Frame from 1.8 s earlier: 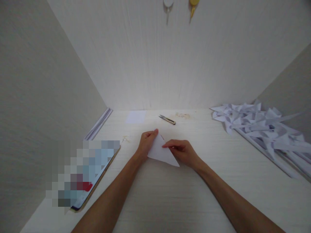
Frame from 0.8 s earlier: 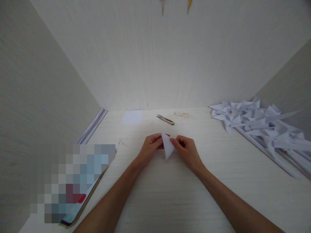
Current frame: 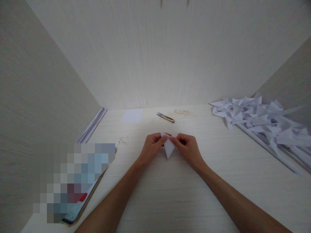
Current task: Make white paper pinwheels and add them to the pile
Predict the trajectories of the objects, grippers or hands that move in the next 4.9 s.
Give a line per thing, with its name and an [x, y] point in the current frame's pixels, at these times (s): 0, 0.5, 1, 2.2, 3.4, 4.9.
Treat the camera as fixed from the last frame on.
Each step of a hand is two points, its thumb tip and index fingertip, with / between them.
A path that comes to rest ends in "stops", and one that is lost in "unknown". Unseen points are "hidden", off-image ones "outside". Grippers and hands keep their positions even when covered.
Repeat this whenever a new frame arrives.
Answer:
left hand: [170, 136]/[172, 137] [170, 136]/[173, 137] [170, 135]/[173, 138] [164, 131]/[167, 134] stops

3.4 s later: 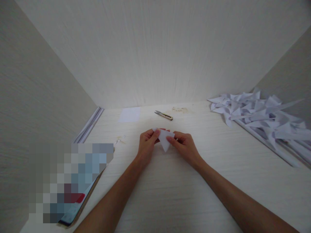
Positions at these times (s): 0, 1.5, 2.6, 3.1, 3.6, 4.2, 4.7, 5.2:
white paper square: [165, 139] [164, 139] [161, 133] [143, 127] [147, 129] [146, 129] [145, 129] [144, 127]
metal thread snips: [164, 115] [164, 115] [164, 115] [163, 115] [163, 112] [166, 125] [159, 133] [157, 132]
left hand: [161, 129]/[165, 130] [160, 128]/[164, 129] [154, 125]/[159, 128] [150, 123]/[151, 124] [154, 125]/[156, 127] [153, 125]/[155, 128] [150, 125]/[152, 127] [151, 124]/[153, 126]
right hand: [167, 137]/[173, 146] [167, 135]/[171, 145] [163, 143]/[165, 152] [165, 117]/[166, 115] [165, 114]/[163, 118] [163, 125]/[160, 128] [158, 130]/[154, 138] [155, 131]/[154, 137]

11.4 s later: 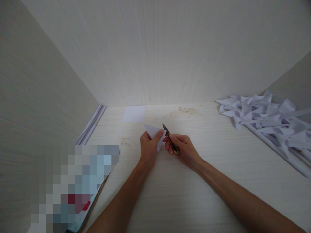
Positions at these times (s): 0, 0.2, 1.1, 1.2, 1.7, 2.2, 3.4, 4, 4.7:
white paper square: [155, 133] [152, 131] [157, 134] [157, 135] [158, 136] [156, 135] [166, 139] [170, 143] [173, 145]
metal thread snips: [170, 138] [169, 136] [171, 111] [170, 111] [170, 111] [173, 113] stops
left hand: [163, 130]/[161, 133] [161, 129]/[159, 131] [159, 127]/[162, 125] [158, 126]/[165, 126] [158, 127]/[164, 127] [146, 123]/[164, 125] [157, 125]/[166, 128] [172, 133]/[174, 134] [172, 140]/[175, 135]
right hand: [169, 135]/[164, 142] [169, 134]/[163, 140] [171, 113]/[169, 115] [172, 113]/[170, 114] [174, 115]/[169, 112] [169, 122]/[164, 118] [180, 137]/[174, 137] [164, 149]/[174, 148] [180, 139]/[181, 143]

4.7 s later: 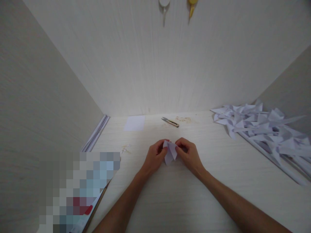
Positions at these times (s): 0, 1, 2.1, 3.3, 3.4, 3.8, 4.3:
white paper square: [170, 152] [170, 145] [171, 140] [168, 132] [169, 131] [164, 142] [163, 143]
left hand: [168, 147]/[171, 142] [168, 146]/[165, 140] [159, 140]/[154, 135] [166, 143]/[167, 147] [166, 143]/[166, 147] [162, 139]/[162, 137] [160, 138]/[159, 139]
right hand: [176, 147]/[176, 150] [177, 140]/[175, 142] [179, 138]/[183, 141] [182, 134]/[184, 141] [182, 135]/[184, 141] [180, 138]/[182, 144] [178, 142]/[181, 148]

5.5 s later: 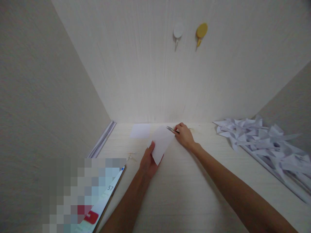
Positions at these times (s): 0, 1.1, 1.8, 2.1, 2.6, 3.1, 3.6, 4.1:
white paper square: [161, 142] [156, 135] [159, 137] stops
metal thread snips: [173, 131] [175, 159] [175, 160] stops
left hand: [155, 140]/[157, 142] [163, 144]/[162, 147] [164, 144]/[163, 147] [165, 144]/[163, 145] [164, 144]/[162, 147] [164, 145]/[161, 149] [165, 145]/[163, 149] [162, 144]/[163, 146]
right hand: [174, 132]/[174, 132] [174, 156]/[168, 155] [174, 156]/[168, 160] [173, 156]/[167, 161] [173, 157]/[168, 161] [173, 156]/[169, 163] stops

